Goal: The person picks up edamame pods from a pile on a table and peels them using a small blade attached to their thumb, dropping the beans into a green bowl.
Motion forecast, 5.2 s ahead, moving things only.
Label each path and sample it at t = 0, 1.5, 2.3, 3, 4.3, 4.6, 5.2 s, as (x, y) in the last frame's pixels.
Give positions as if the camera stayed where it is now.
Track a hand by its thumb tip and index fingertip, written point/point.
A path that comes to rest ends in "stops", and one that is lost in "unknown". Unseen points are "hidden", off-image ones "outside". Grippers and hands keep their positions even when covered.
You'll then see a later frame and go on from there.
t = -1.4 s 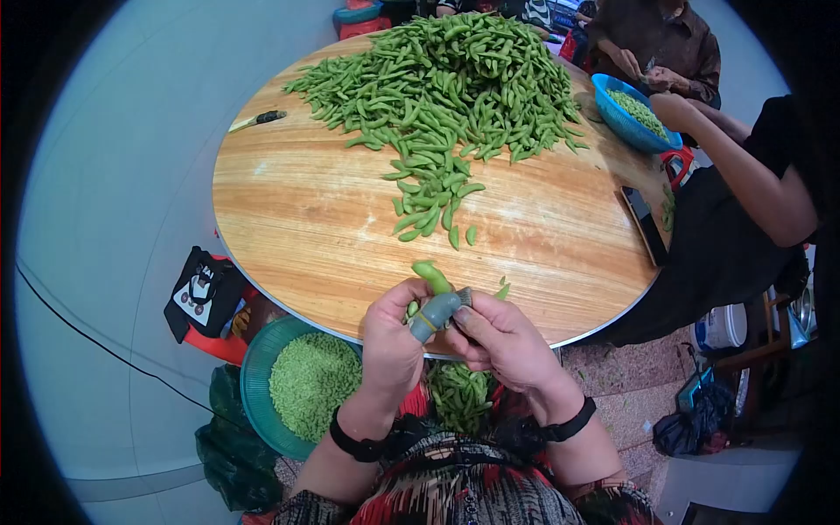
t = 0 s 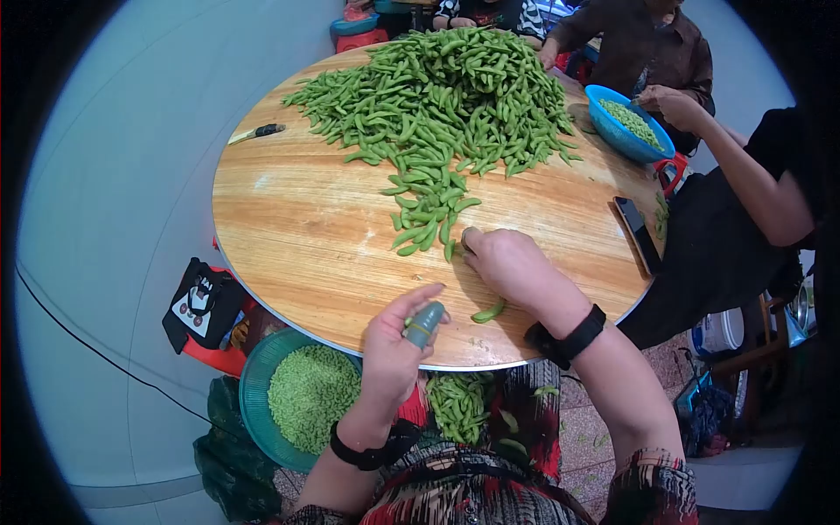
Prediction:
green edamame pod: (488, 312) (421, 324) hidden hidden hidden hidden hidden
green edamame pod: (449, 249) (449, 249) (460, 329) (441, 322) hidden hidden hidden
green edamame pod: (466, 203) (466, 203) (466, 203) (466, 203) (437, 308) (435, 309) (454, 300)
left hand: (440, 322)/(448, 293) (421, 329)/(433, 307) (448, 330)/(451, 314) (454, 330)/(452, 319) (437, 314)/(443, 305) (451, 323)/(457, 318) (452, 325)/(449, 291)
right hand: (474, 256)/(480, 251) (462, 288)/(475, 300) (485, 312)/(482, 338) (461, 330)/(460, 344) (470, 326)/(471, 350) (466, 332)/(466, 351) (462, 311)/(471, 308)

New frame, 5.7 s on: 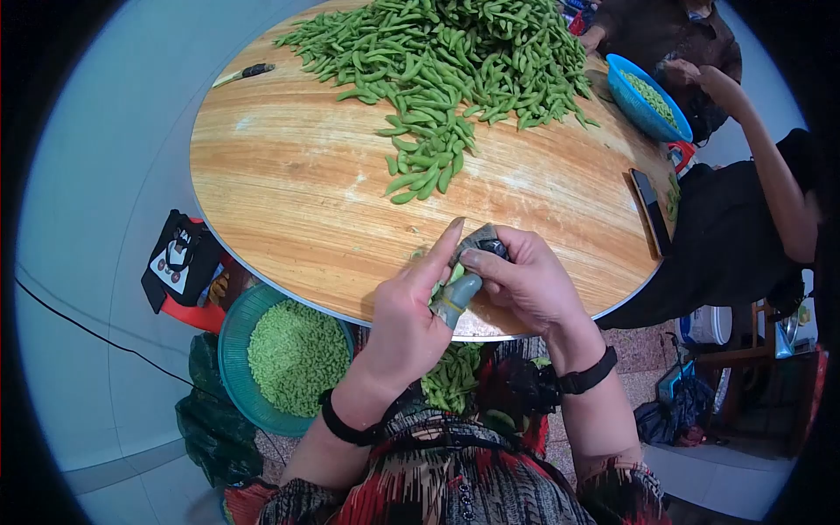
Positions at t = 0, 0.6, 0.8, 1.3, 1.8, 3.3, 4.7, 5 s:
green edamame pod: (455, 273) (431, 307) (412, 324) hidden hidden hidden hidden hidden
left hand: (464, 282)/(457, 224) (425, 284)/(430, 271) (418, 311)/(418, 289) (274, 362)/(264, 343) (395, 239)/(391, 207) (474, 298)/(463, 241) (485, 268)/(485, 250) (475, 284)/(474, 275)
right hand: (469, 257)/(472, 269) (448, 258)/(459, 266) (431, 298)/(438, 289) (401, 197)/(421, 198) (434, 192)/(455, 196) (511, 281)/(510, 283) (508, 296)/(494, 324) (501, 308)/(494, 340)

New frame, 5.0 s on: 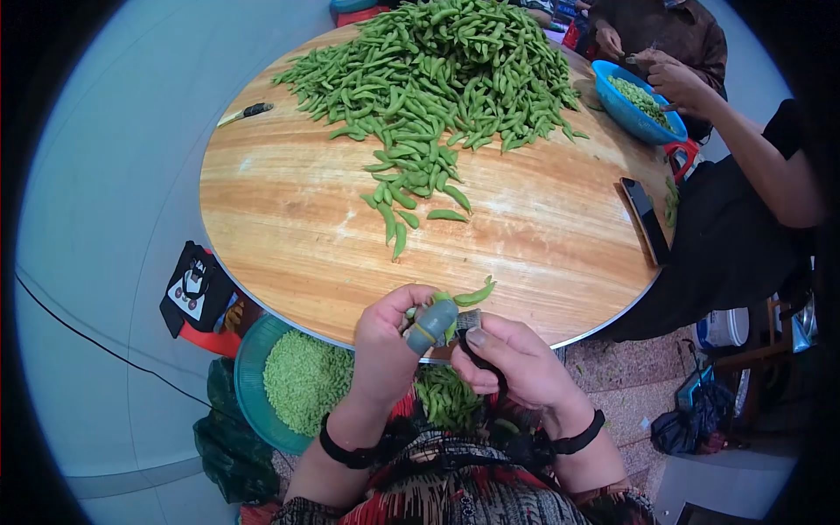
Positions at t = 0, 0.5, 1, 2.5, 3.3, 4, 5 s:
green edamame pod: (444, 299) (445, 318) (437, 327) hidden hidden hidden hidden
green edamame pod: (399, 240) (399, 240) (399, 240) (392, 249) (436, 328) (419, 335) (430, 335)
long edamame pod: (387, 222) (387, 222) (387, 222) (397, 224) (410, 241) stops
left hand: (444, 311)/(446, 302) (432, 317)/(421, 287) (420, 316)/(421, 298) (341, 309)/(342, 294) (426, 339)/(427, 323) (397, 332)/(405, 322) (419, 349)/(418, 329)
right hand: (471, 332)/(465, 363) (462, 332)/(460, 347) (445, 342)/(462, 344) (417, 260)/(416, 253) (437, 366)/(456, 363) (430, 338)/(435, 347) (430, 349)/(449, 357)

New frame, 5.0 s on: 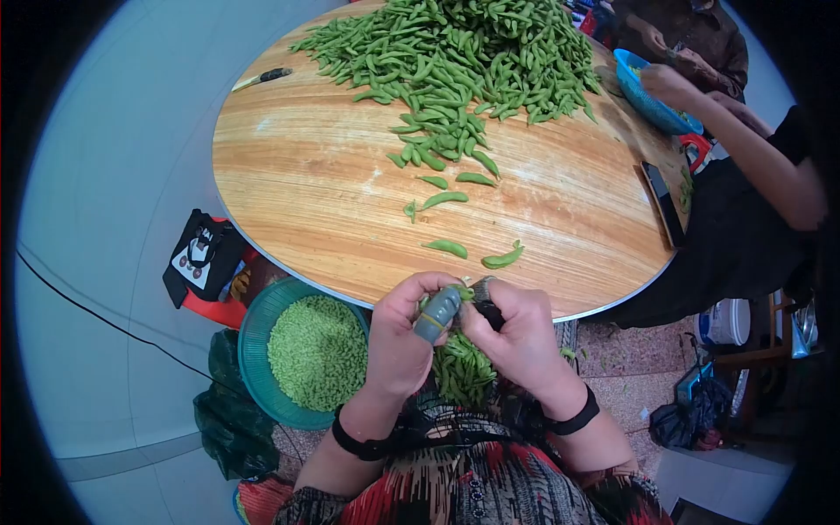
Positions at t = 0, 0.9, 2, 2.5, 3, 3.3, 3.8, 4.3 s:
long edamame pod: (444, 198) (444, 198) (444, 198) (444, 198) (442, 195) (448, 195) (510, 246) (469, 262)
green edamame pod: (448, 247) (443, 244) (464, 283) (471, 308) hidden hidden hidden hidden
left hand: (452, 308)/(453, 285) (397, 261)/(397, 236) (471, 300)/(469, 278) (453, 311)/(470, 271) (282, 285)/(290, 268) (345, 307)/(347, 272) (452, 246)/(461, 241) (470, 259)/(470, 266)
right hand: (465, 306)/(483, 316) (453, 260)/(475, 246) (487, 297)/(487, 318) (474, 274)/(469, 281) (466, 205)/(473, 197) (469, 206)/(479, 203) (528, 264)/(517, 275) (505, 287)/(488, 300)

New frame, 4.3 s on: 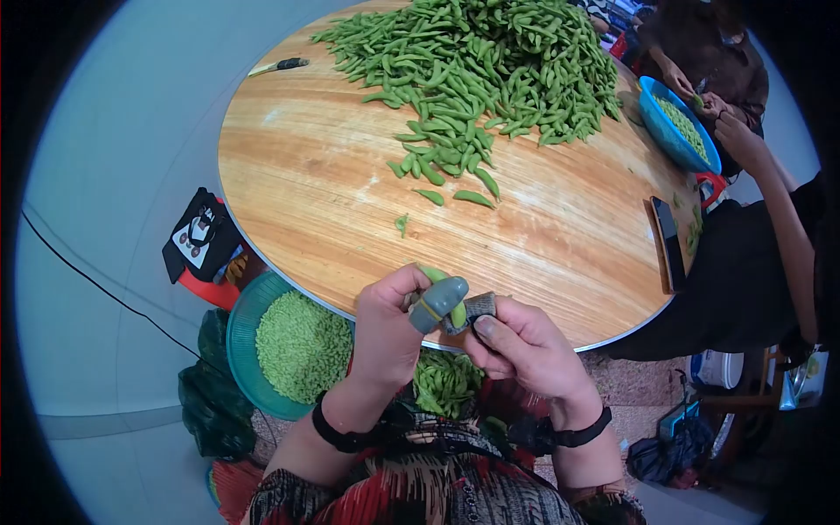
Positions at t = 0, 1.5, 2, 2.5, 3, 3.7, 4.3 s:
long edamame pod: (446, 291) (452, 316) (406, 294) (457, 431) hidden hidden hidden
green edamame pod: (430, 197) (430, 197) (430, 197) (430, 197) (433, 273) (430, 314) hidden
left hand: (449, 288)/(449, 293) (452, 329)/(466, 286) (388, 288)/(403, 271) (340, 269)/(358, 247) (409, 287)/(418, 255) (418, 317)/(421, 301) (417, 303)/(434, 274)
right hand: (481, 320)/(463, 331) (471, 295)/(464, 303) (415, 255)/(419, 265) (423, 277)/(437, 271) (439, 265)/(441, 288) (436, 317)/(435, 342) (460, 192)/(479, 203)

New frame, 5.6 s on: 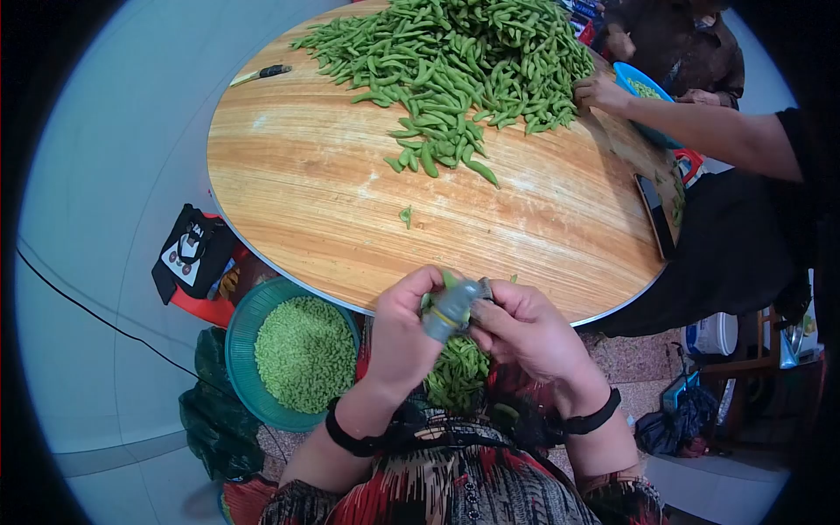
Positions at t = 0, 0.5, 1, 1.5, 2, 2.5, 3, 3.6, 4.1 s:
green edamame pod: (450, 281) (429, 272) hidden hidden hidden hidden hidden hidden hidden
green edamame pod: (482, 172) (482, 172) (448, 266) (447, 294) (441, 285) (414, 245) (452, 299) (455, 289) (448, 299)
left hand: (459, 300)/(465, 293) (426, 281)/(430, 249) (456, 303)/(466, 271) (442, 293)/(448, 287) (463, 299)/(460, 281) (425, 262)/(412, 230) (457, 313)/(429, 248) (451, 308)/(459, 281) (452, 311)/(457, 300)
right hand: (474, 305)/(475, 330) (489, 199)/(496, 208) (469, 284)/(472, 283) (480, 306)/(478, 340) (468, 307)/(475, 332) (395, 150)/(403, 154) (469, 267)/(482, 259) (477, 301)/(476, 300) (476, 308)/(473, 332)

